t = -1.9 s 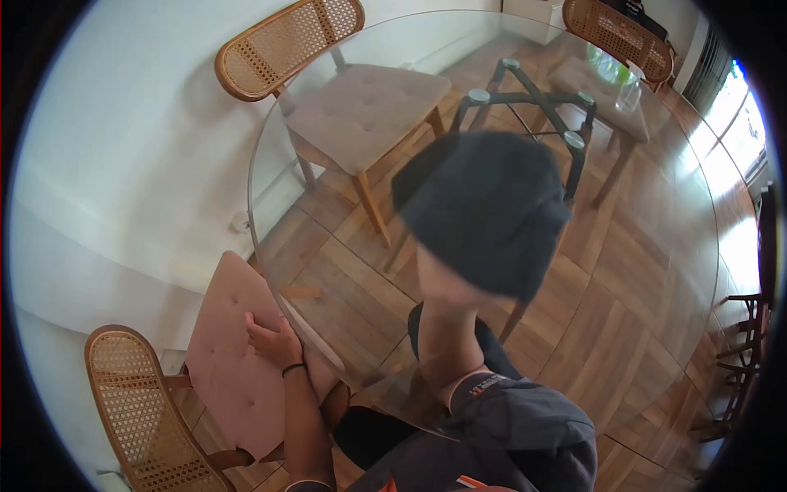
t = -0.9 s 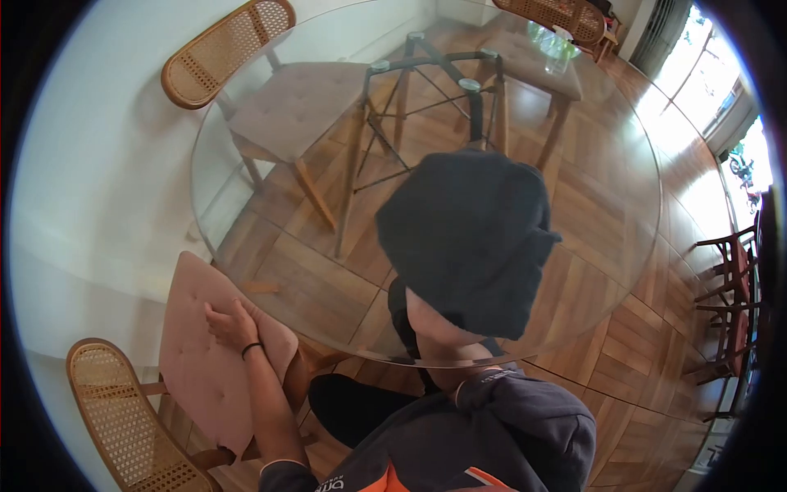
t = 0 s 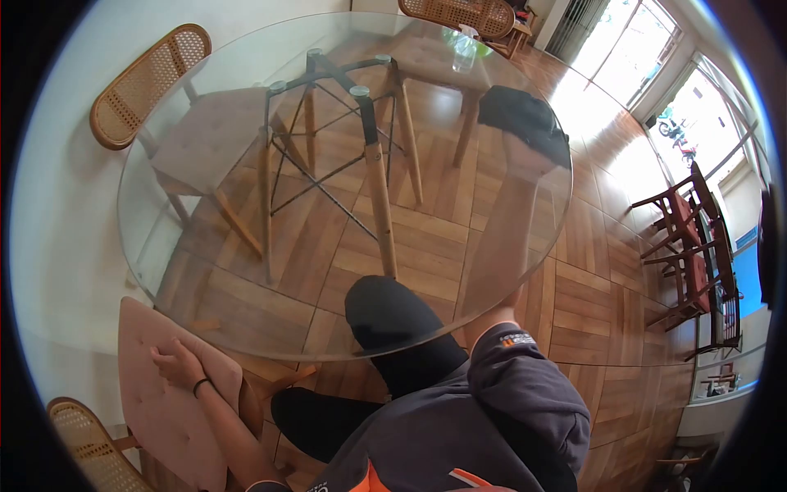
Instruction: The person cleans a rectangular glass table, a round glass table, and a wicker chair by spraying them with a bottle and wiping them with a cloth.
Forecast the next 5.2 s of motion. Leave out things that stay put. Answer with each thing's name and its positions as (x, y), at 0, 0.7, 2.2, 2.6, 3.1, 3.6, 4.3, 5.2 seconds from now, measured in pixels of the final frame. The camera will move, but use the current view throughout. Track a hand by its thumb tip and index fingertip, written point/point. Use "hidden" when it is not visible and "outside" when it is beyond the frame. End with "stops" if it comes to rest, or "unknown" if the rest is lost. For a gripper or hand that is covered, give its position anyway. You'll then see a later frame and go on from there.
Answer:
dark cleaning cloth: (524, 121) (671, 131) (628, 24) (582, 4) (533, 6) (508, 51) (549, 36) (546, 54)
clear spray bottle: (464, 50) (464, 50) (464, 50) (464, 50) (465, 50) (465, 45) (458, 20) (496, 42)
left hand: (172, 339)/(152, 348) (220, 396)/(189, 393) (569, 45)/(529, 43) (486, 41)/(447, 34) (477, 42)/(454, 27) (471, 29)/(460, 26) (464, 4)/(460, 4) (506, 33)/(505, 30)
right hand: (567, 130)/(549, 109) (694, 142)/(679, 120) (637, 29)/(622, 13) (595, 5)/outside (545, 3)/(529, 1) (521, 48)/(506, 46) (563, 43)/(555, 33) (562, 59)/(553, 49)

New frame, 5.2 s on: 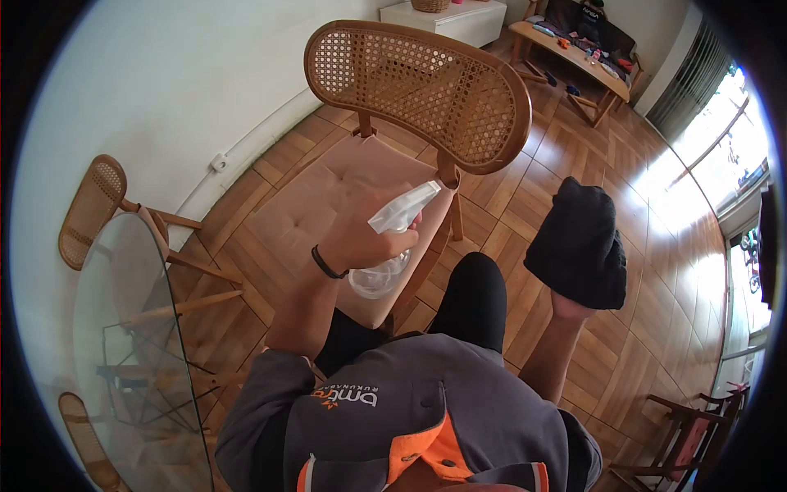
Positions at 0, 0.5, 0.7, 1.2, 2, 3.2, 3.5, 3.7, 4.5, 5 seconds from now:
dark cleaning cloth: (578, 246) (519, 196) (481, 138) (492, 69) (484, 75) (444, 43) (355, 29) (320, 41) (341, 54) (390, 40)
clear spray bottle: (386, 246) (328, 218) (328, 216) stops
left hand: (410, 231)/(418, 216) (332, 194)/(327, 176) (335, 193)/(324, 179) (291, 223)/(284, 213) (305, 223)/(286, 211) stops
right hand: (612, 270)/(603, 238) (470, 201)/(508, 171) (452, 153)/(474, 129) (477, 87)/(482, 53) (470, 90)/(474, 58) (414, 36)/(440, 28) (334, 36)/(343, 15) (307, 56)/(295, 37) (334, 80)/(319, 57) (380, 59)/(375, 29)

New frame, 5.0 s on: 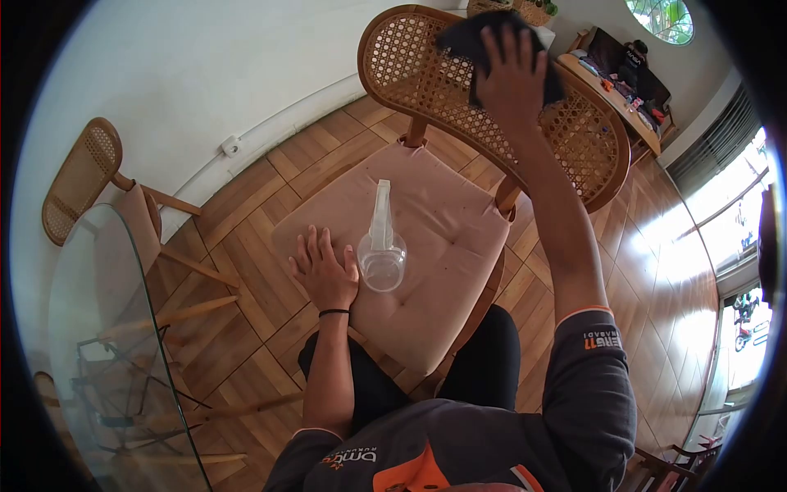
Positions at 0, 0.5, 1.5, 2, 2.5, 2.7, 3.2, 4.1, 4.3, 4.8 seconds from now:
dark cleaning cloth: (498, 52) (504, 146) (618, 127) (616, 184) (492, 203) (515, 198) (431, 121) (585, 200) (621, 165) (517, 46)
right hand: (477, 70)/(484, 33) (493, 165)/(491, 129) (606, 133)/(630, 117) (607, 170)/(621, 178) (520, 197)/(511, 190) (539, 207)/(524, 184) (451, 117)/(425, 126) (599, 200)/(603, 195) (615, 152)/(630, 155) (491, 35)/(505, 29)

